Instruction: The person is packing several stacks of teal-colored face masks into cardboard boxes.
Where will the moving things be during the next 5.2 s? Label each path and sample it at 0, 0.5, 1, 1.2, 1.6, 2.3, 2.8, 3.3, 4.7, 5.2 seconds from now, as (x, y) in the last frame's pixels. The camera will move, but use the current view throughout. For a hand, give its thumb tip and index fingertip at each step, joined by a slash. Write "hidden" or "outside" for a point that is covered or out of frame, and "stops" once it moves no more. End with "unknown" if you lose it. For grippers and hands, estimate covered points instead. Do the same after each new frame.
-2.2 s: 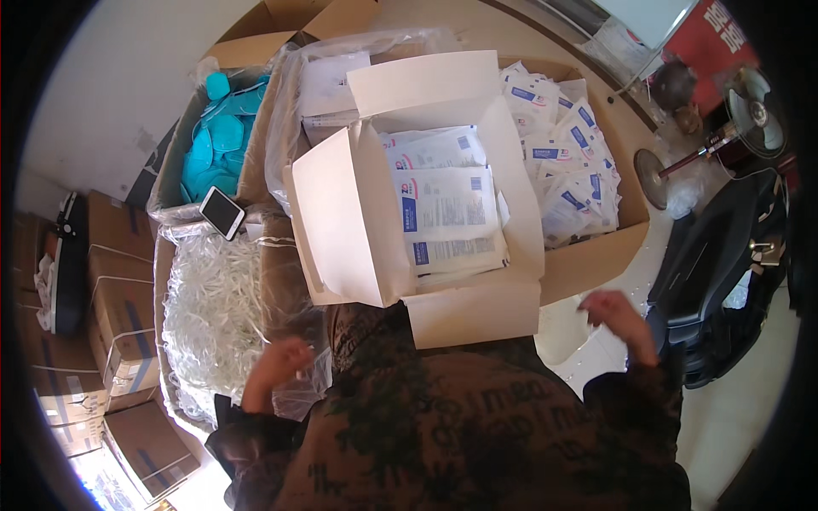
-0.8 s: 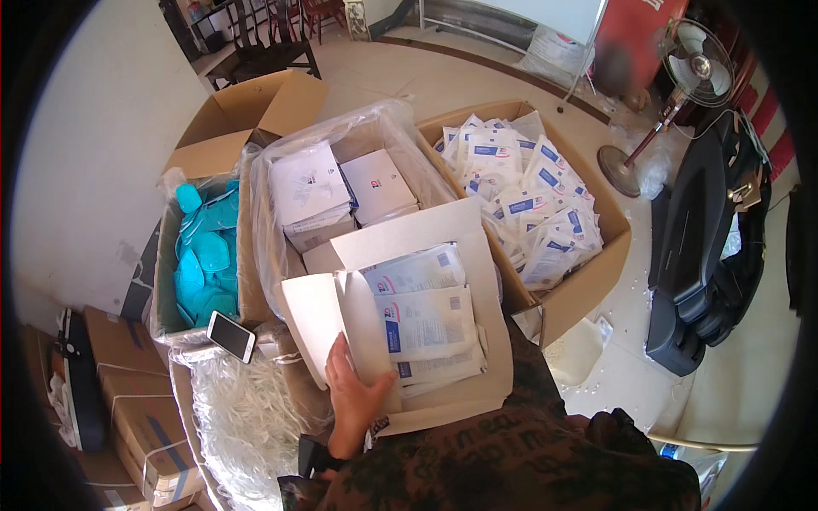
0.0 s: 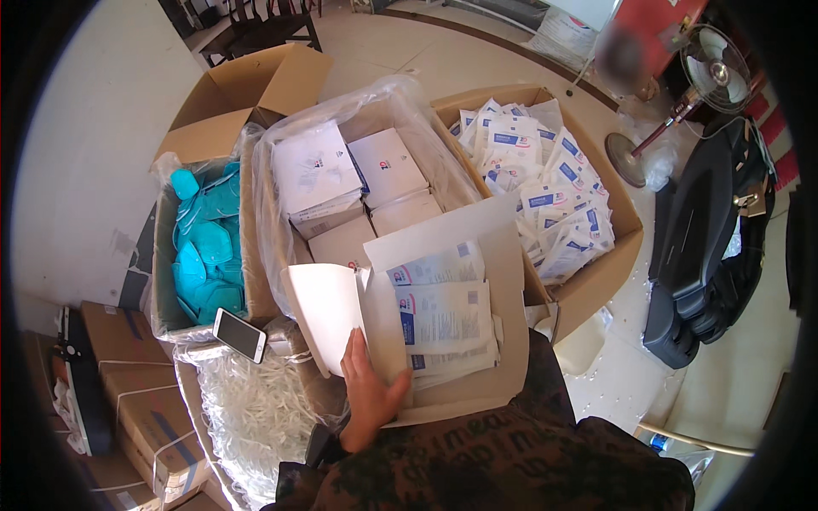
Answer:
white cardboard box: (428, 313) (430, 312) (432, 312) (432, 312) (434, 314) (443, 313) (407, 318) (426, 336) (441, 365) (450, 376)
bunch of white and blue mask wrappers: hidden hidden hidden hidden hidden hidden hidden (447, 364) (456, 363) (495, 421)
right hand: (526, 458)/(527, 460) (521, 456)/(522, 456) (527, 447)/(528, 446) (534, 438)/(535, 436) (553, 412)/(552, 409) (467, 337)/(467, 330) (501, 317)/(509, 304) (484, 332)/(488, 319) (436, 331)/(428, 326) (451, 391)/(460, 375)

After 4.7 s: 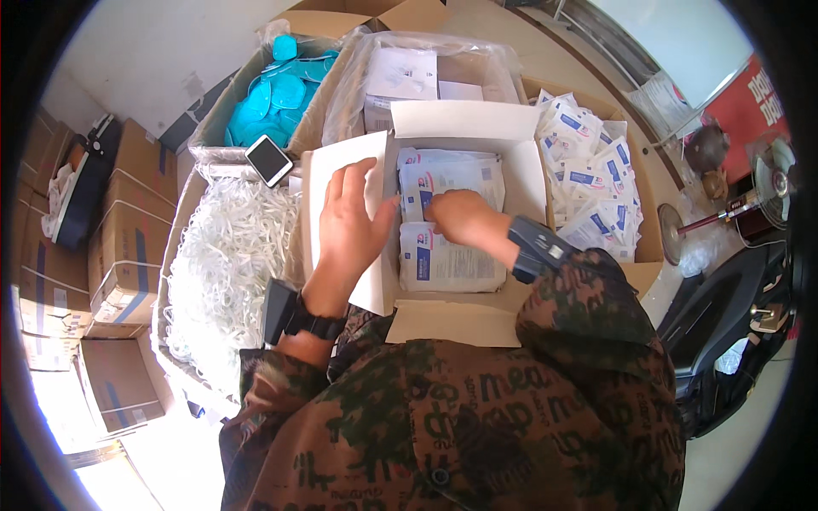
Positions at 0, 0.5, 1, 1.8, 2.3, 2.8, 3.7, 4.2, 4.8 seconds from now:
white cardboard box: (441, 224) (447, 207) stops
stack of teal face masks: hidden hidden (431, 266) (347, 252) (310, 245) (367, 291) (350, 284) (361, 337) (277, 292)
bunch of white and blue mask wrappers: (450, 258) (476, 268) (460, 257) (446, 270) (454, 221) (473, 257) (480, 283) (447, 298) (451, 217)
left hand: (391, 202)/(373, 164) (422, 215)/(419, 219) (348, 178)/(348, 195) (401, 259)/(413, 240) (251, 208)/(259, 192) (398, 220)/(400, 195) (366, 199)/(360, 195) (399, 263)/(407, 250) (211, 227)/(239, 247)
right hand: (444, 226)/(439, 221) (442, 232)/(457, 222) (448, 320)/(463, 313) (446, 236)/(451, 231) (433, 185)/(435, 175) (441, 213)/(449, 202) (481, 265)/(491, 261) (432, 255)/(439, 253) (434, 178)/(432, 166)

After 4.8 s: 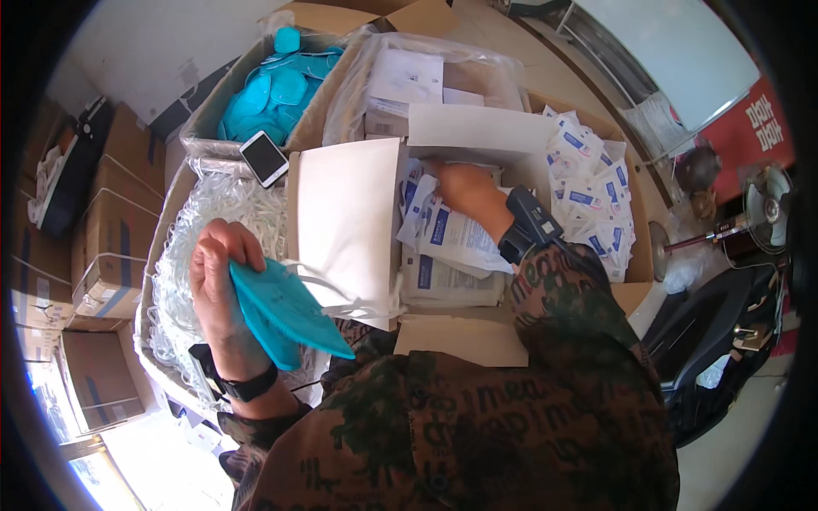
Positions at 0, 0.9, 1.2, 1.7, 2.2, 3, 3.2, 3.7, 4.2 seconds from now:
stack of teal face masks: (284, 310) (418, 335) (383, 298) (384, 330) (393, 347) (286, 304) (300, 309) (373, 336) (422, 338)
bunch of white and blue mask wrappers: (458, 233) (492, 305) (474, 295) (484, 314) (488, 340) (477, 278) (479, 281) (499, 314) (485, 315)
left hand: (211, 235)/(241, 257) (458, 251)/(451, 252) (399, 194)/(402, 215) (425, 269)/(427, 234) (442, 292)/(441, 272) (206, 228)/(242, 265) (246, 219)/(279, 258) (420, 267)/(425, 244) (450, 237)/(447, 255)
right hand: (441, 190)/(439, 177) (480, 264)/(489, 259) (488, 341)/(493, 335) (509, 287)/(510, 281) (489, 321)/(492, 315) (451, 241)/(448, 232) (456, 253)/(456, 243) (488, 266)/(497, 259) (492, 310)/(498, 307)

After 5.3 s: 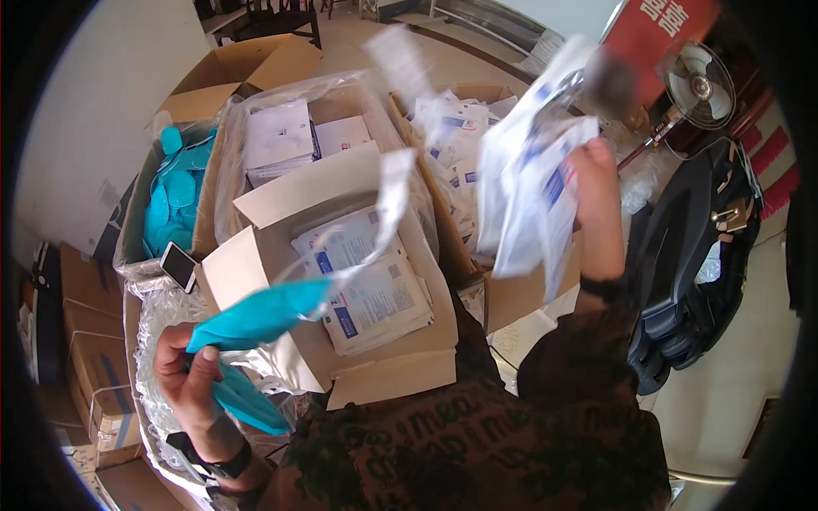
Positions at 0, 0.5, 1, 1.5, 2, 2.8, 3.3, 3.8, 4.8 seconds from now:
stack of teal face masks: (249, 351) (267, 331) (258, 382) (252, 398) (305, 400) (282, 370) (272, 421) (284, 427) (228, 399)
bunch of white and blue mask wrappers: (537, 185) (487, 154) stops
bunch of white and blue mask wrappers: (381, 304) (381, 304) (381, 304) (375, 307) (335, 342) (334, 371) (309, 358) (327, 357) (391, 312)
left hand: (212, 349)/(205, 340) (227, 329)/(220, 323) (181, 325)/(203, 334) (180, 320)/(203, 351) (318, 331)/(316, 329) (271, 286)/(271, 297) (269, 355)/(268, 322) (305, 370)/(313, 348) (158, 345)/(192, 369)
right hand: (562, 146)/(556, 132) (540, 166)/(538, 168) (500, 142)/(488, 136) (357, 290)/(349, 281) (332, 334)/(333, 319) (358, 393)/(359, 385) (312, 311)/(313, 314) (309, 339)/(309, 338) (360, 292)/(352, 283)

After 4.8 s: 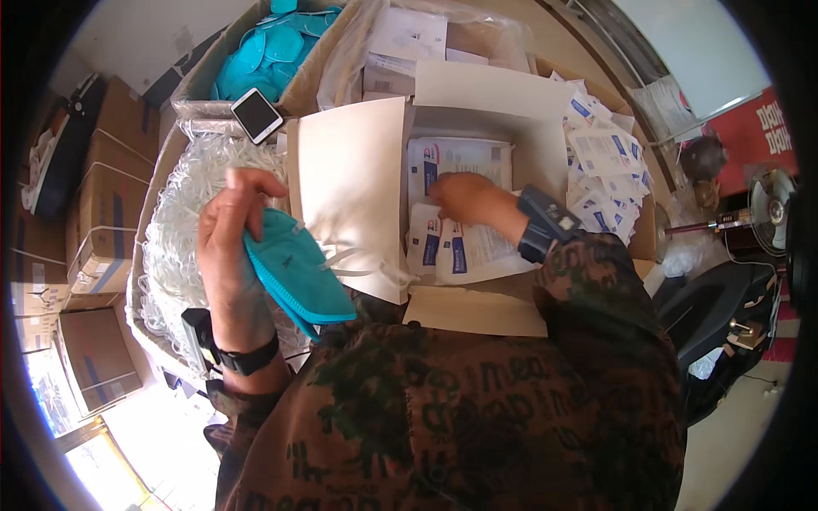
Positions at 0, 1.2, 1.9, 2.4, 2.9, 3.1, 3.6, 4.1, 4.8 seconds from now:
stack of teal face masks: (297, 271) (331, 252) (368, 259) (396, 320) (248, 253) (264, 269) (336, 269) (394, 263) (390, 275)
bunch of white and blue mask wrappers: (470, 247) (551, 274) (509, 299) (507, 294) (503, 192) (494, 193) (481, 191) (512, 253) (515, 274)
left hand: (231, 172)/(261, 218) (339, 157)/(334, 169) (422, 190)/(406, 179) (435, 269)/(465, 247) (184, 196)/(192, 189) (193, 206)/(201, 189) (316, 184)/(322, 190) (443, 185)/(433, 188) (441, 206)/(449, 194)
right hand: (444, 215)/(439, 203) (547, 241)/(560, 241) (509, 263)/(524, 260) (483, 251)/(493, 253) (503, 127)/(513, 127) (455, 145)/(454, 137) (458, 145)/(458, 142) (488, 182)/(495, 176) (481, 208)/(489, 205)

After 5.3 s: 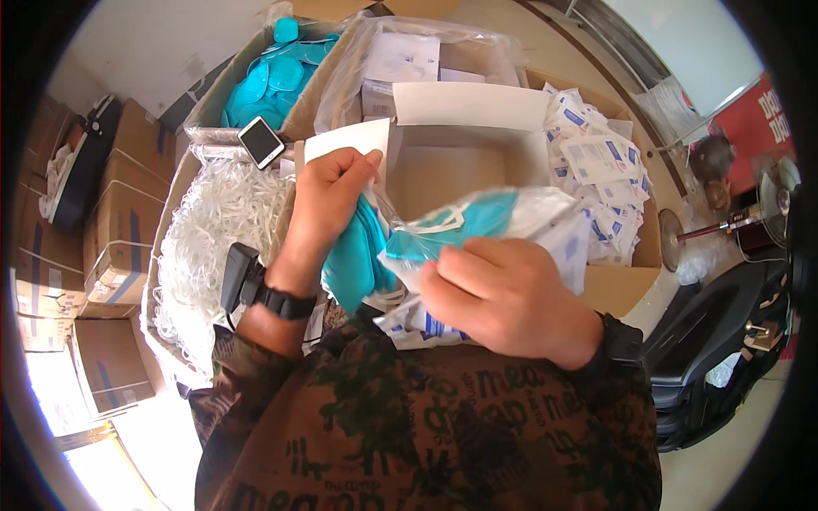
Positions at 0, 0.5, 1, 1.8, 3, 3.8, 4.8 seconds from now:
stack of teal face masks: (355, 258) (368, 306) (274, 247) (292, 258) (354, 251) (283, 248) (285, 269)
bunch of white and blue mask wrappers: (479, 268) (464, 301) (552, 183) (481, 263) (472, 298) (563, 196) (480, 278)
left hand: (374, 155)/(371, 179) (421, 258)/(434, 232) (218, 157)/(226, 148) (230, 165)/(254, 203) (391, 178)/(385, 167) (243, 171)/(247, 163) (220, 188)/(253, 212)
right hand: (444, 294)/(449, 292) (477, 250)/(487, 251) (565, 117)/(565, 122) (442, 234)/(446, 220) (493, 282)/(503, 279) (599, 132)/(598, 138) (457, 259)/(457, 246)

